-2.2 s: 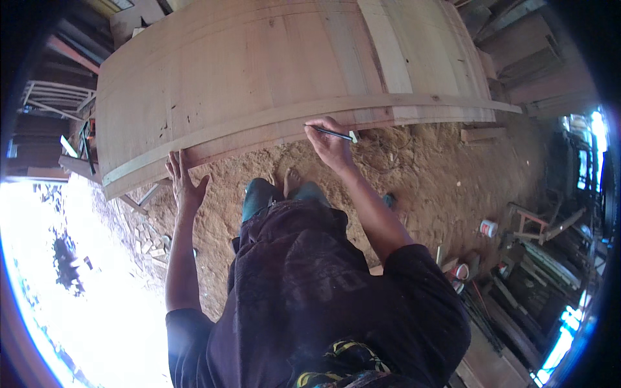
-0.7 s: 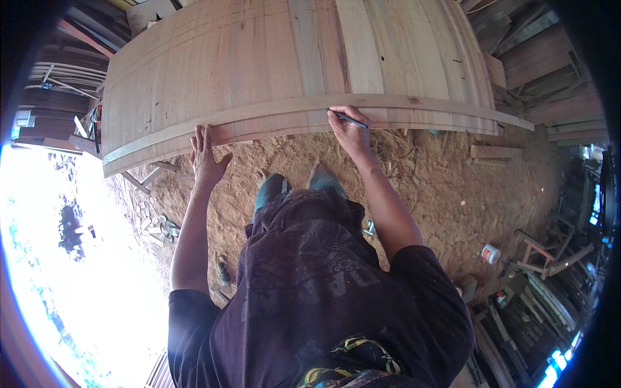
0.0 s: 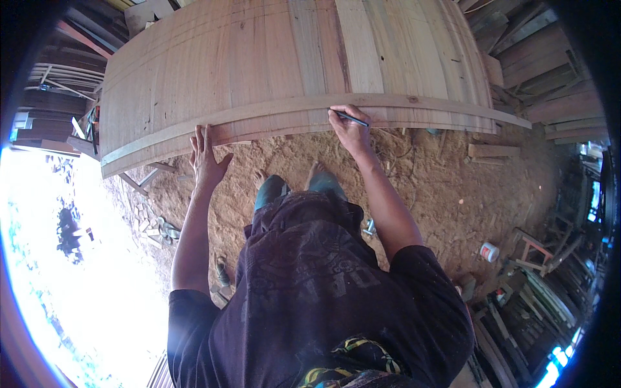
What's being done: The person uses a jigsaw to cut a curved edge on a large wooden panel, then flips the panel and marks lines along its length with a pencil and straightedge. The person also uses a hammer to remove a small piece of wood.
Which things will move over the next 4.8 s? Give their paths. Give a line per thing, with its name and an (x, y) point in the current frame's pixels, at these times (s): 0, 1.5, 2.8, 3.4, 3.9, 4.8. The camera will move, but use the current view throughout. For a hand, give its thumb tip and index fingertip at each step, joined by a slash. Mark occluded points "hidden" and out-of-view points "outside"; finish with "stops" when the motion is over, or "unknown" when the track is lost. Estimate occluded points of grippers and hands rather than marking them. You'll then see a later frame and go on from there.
dark blue pencil: (350, 117) (413, 121) (444, 129) (461, 127) stops
right hand: (331, 112)/(334, 109) (397, 111)/(398, 109) (428, 116)/(427, 116) (447, 116)/(447, 115) stops

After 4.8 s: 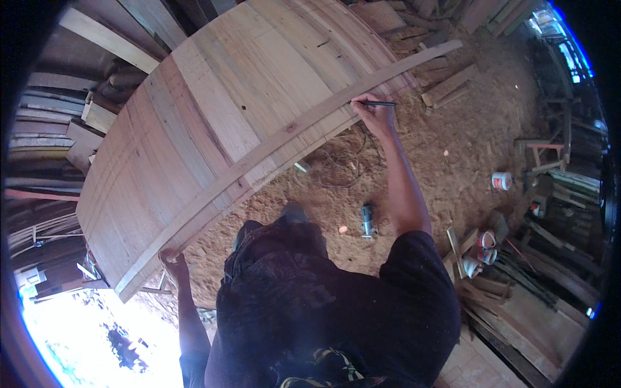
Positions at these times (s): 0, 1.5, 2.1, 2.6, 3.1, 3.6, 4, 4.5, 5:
dark blue pencil: (375, 103) (321, 138) (319, 138) (295, 155) (255, 179) (257, 177) (259, 177) (238, 195) (214, 214)
right hand: (353, 103)/(353, 103) (299, 142)/(300, 140) (296, 144)/(298, 140) (274, 161)/(275, 158) (238, 185)/(240, 182) (240, 184)/(241, 181) (241, 183)/(243, 180) (222, 201)/(222, 197) (202, 216)/(202, 213)

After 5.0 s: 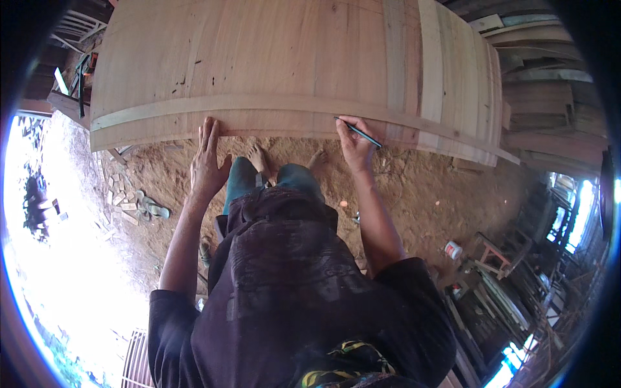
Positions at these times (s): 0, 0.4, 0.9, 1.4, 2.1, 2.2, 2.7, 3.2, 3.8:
dark blue pencil: (359, 132) (360, 134) (362, 134) (287, 126) (290, 129) (292, 130) (264, 127) (205, 125) (211, 127)
left hand: (226, 157)/(215, 119) (225, 159)/(216, 121) (226, 158)/(215, 123) (173, 155)/(164, 125) (171, 160)/(168, 127) (172, 161)/(168, 128) (158, 154)/(151, 128) (148, 161)/(132, 135) unknown
right hand: (339, 121)/(341, 119) (340, 123)/(341, 122) (340, 122)/(341, 119) (264, 118)/(267, 116) (270, 119)/(272, 118) (272, 119)/(274, 117) (243, 118)/(246, 115) (187, 123)/(190, 120) (193, 121)/(196, 118)

